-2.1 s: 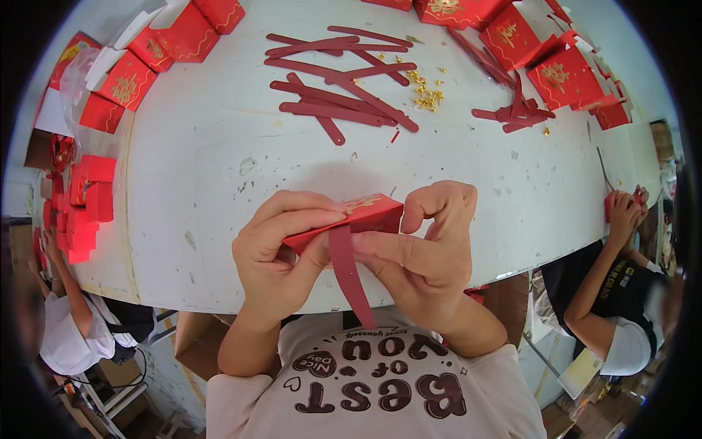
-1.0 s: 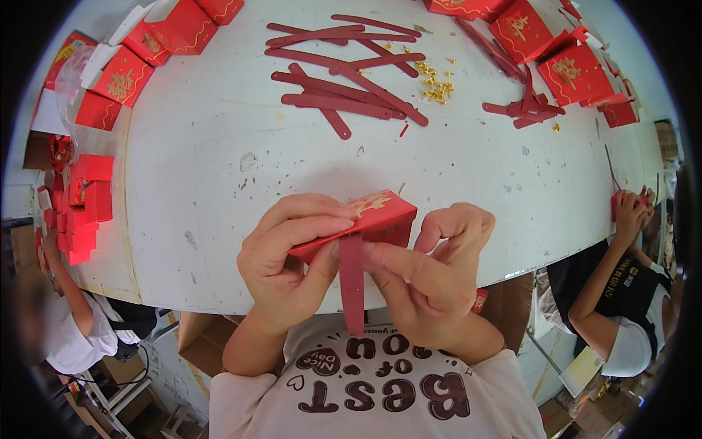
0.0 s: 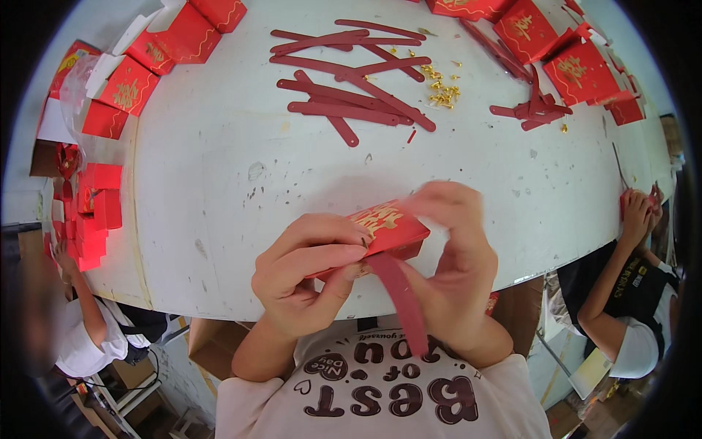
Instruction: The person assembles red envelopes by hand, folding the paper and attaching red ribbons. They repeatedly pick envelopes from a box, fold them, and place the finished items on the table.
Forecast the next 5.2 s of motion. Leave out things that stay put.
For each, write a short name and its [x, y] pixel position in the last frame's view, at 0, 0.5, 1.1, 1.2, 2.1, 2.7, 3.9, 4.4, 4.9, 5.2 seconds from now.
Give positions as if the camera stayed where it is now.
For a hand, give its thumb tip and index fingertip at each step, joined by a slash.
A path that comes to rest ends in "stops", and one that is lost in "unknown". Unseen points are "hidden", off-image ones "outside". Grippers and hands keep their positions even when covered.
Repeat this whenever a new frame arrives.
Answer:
red gift box with gold print: [378, 233] [380, 241] [374, 243] [376, 244] [360, 237] [366, 236] [378, 247] [379, 249] [379, 275] [373, 268]
dark red handle strap: [404, 299] [396, 270] [396, 214] [405, 204] [437, 269] [401, 312] [431, 291] [447, 259] [386, 244] [409, 263]
left hand: [355, 265]/[361, 249] [371, 267]/[367, 257] [378, 274]/[372, 272] [378, 275]/[370, 274] [383, 277]/[376, 272] [381, 280]/[374, 275] [381, 283]/[375, 262] [378, 270]/[373, 257] [372, 268]/[381, 250] [382, 277]/[394, 252]
right hand: [380, 254]/[392, 233] [398, 305]/[409, 283] [397, 212]/[362, 183] [402, 184]/[372, 154] [408, 248]/[384, 232] [412, 304]/[396, 265] [416, 280]/[403, 260] [422, 269]/[399, 253] [391, 275]/[390, 238] [404, 276]/[402, 254]

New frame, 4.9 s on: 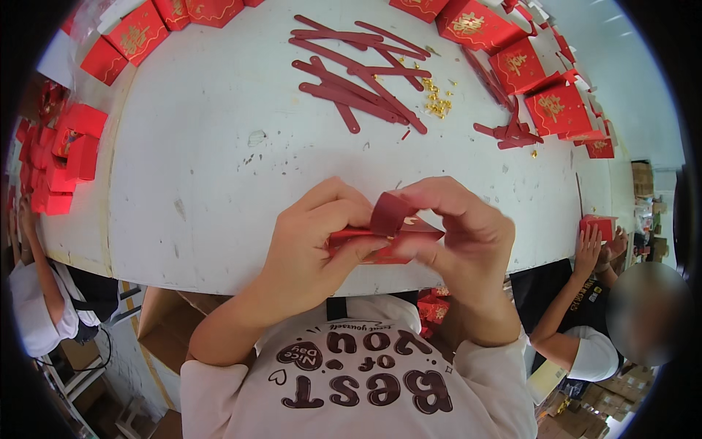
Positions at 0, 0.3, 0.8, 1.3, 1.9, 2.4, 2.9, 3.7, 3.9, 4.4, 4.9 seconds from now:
red gift box with gold print: [378, 241] [370, 237] [378, 233] [395, 242] [385, 218] [418, 259] [431, 265] [421, 254] [440, 281] hidden hidden
dark red handle strap: [388, 213] [404, 235] [406, 261] [433, 242] [454, 218] [470, 239] [455, 259] [440, 261] hidden hidden hidden
red gift box with gold print: [137, 35] [137, 35] [137, 35] [137, 35] [137, 35] [137, 35] [137, 35] [137, 35] [137, 35] [136, 44] [326, 235]
left hand: [366, 239]/[380, 220] [375, 248]/[392, 223] [367, 251]/[385, 234] [400, 251]/[401, 240] [456, 232]/[454, 217] [452, 248]/[460, 224] [439, 267]/[436, 258] [411, 271]/[415, 259] [385, 266]/[399, 171] [123, 46]/[120, 36] [333, 283]/[264, 158]
right hand: [393, 240]/[402, 202] [396, 248]/[401, 224] [410, 253]/[418, 232] [416, 248]/[430, 224] [473, 253]/[478, 218] [492, 256]/[473, 232] [449, 286]/[464, 259] [409, 283]/[419, 237] [482, 300]/[491, 286] [485, 304]/[490, 285] [365, 280]/[388, 197]

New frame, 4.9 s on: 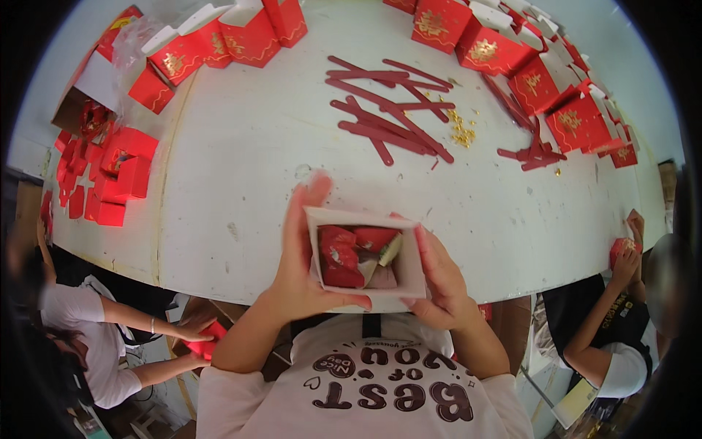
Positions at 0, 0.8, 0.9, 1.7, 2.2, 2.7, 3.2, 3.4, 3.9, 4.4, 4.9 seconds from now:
red gift box with gold print: [365, 257] [401, 286] [404, 287] [411, 293] [413, 273] [407, 284] [418, 288] [429, 301] [411, 281] [408, 292] [406, 278]
left hand: [370, 298]/[313, 190] [413, 332]/[363, 259] [416, 330]/[366, 259] [415, 318]/[370, 266] [393, 329]/[376, 264] [380, 317]/[381, 270] [394, 333]/[389, 276] [396, 340]/[391, 278] [382, 294]/[373, 278] [380, 289]/[408, 289] [398, 295]/[408, 280]
right hand: [398, 297]/[418, 223] [440, 306]/[443, 292] [435, 299]/[435, 283] [393, 355]/[414, 296] [416, 322]/[439, 269] [420, 309]/[425, 290] [445, 317]/[441, 293] [455, 322]/[438, 274] [425, 298]/[444, 268] [432, 298]/[435, 300] [423, 296]/[468, 274]

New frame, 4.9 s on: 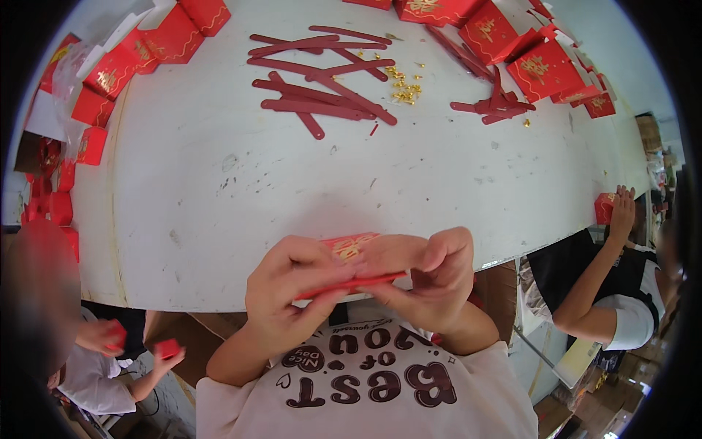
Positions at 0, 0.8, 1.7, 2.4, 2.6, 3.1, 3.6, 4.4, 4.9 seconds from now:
red gift box with gold print: [349, 266] [335, 236] [345, 234] [356, 231] [352, 229] [352, 227] [352, 224] [358, 241] [338, 238]
dark red handle strap: [358, 98] [344, 104] [455, 206] [337, 160] [330, 198] [320, 187] [323, 189] [334, 202] [377, 258]
small gold fastener: hidden hidden hidden hidden hidden [386, 262] [347, 239] [354, 259] hidden
left hand: [341, 287]/[345, 271] [322, 257]/[322, 244] [330, 242]/[333, 223] [337, 243]/[334, 234] [333, 245]/[327, 237] [332, 241]/[325, 228] [332, 238]/[326, 226] [352, 261]/[339, 248] [353, 270]/[344, 262]
right hand: [368, 286]/[417, 257] [397, 125]/[402, 120] [372, 249]/[367, 229] [388, 88]/[382, 78] [348, 75]/[346, 70] [388, 260]/[381, 246] [355, 247]/[354, 237] [360, 184]/[324, 165] [397, 227]/[371, 213]

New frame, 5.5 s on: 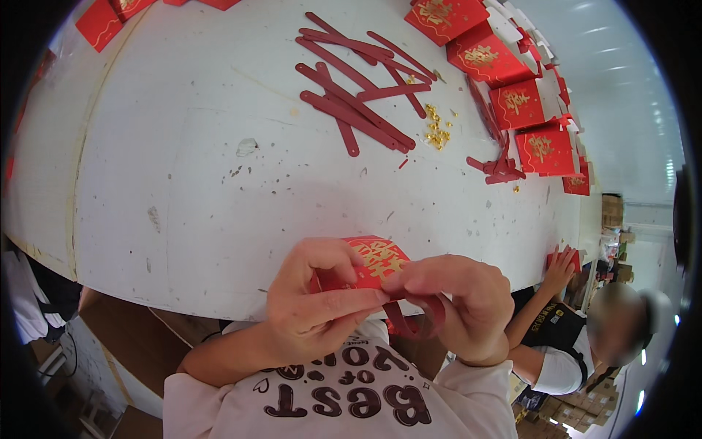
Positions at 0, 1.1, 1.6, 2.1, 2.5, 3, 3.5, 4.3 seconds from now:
red gift box with gold print: [367, 267] [364, 276] [367, 273] [359, 276] [366, 278] [363, 277] [357, 277] [382, 284]
dark red handle strap: [422, 324] [427, 324] [403, 335] [397, 335] [392, 331] [428, 314] [426, 318] [435, 321]
left hand: [374, 300]/[378, 298] [371, 306]/[385, 302] [372, 303]/[384, 298] [372, 304]/[378, 294] [381, 307]/[377, 291] [381, 304]/[382, 288] [378, 305]/[377, 295] [375, 315]/[381, 303]
right hand: [416, 291]/[408, 279] [425, 285]/[423, 266] [410, 316]/[402, 299] [398, 318]/[397, 293] [391, 333]/[390, 301] [399, 305]/[399, 290] [398, 304]/[392, 282] [399, 324]/[392, 287]

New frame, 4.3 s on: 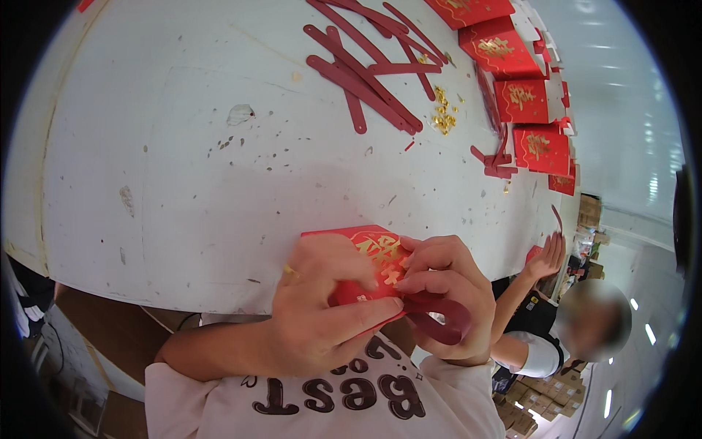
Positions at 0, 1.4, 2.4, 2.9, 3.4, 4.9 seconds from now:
red gift box with gold print: [364, 263] [363, 259] [350, 236] [337, 216] [403, 330] hidden
dark red handle strap: [444, 318] [439, 317] [419, 285] [416, 252] hidden hidden
red gift box with gold print: hidden hidden hidden outside outside [322, 278]
small gold fastener: hidden hidden [400, 293] [397, 272] hidden hidden
left hand: [382, 310]/[394, 302] [380, 302]/[394, 291] [374, 284]/[391, 265] [404, 278]/[416, 256] unknown
right hand: [402, 318]/[402, 282] [398, 305]/[408, 284] [429, 296]/[429, 283] [389, 286]/[406, 253] [430, 333]/[437, 322] [360, 338]/[384, 319]

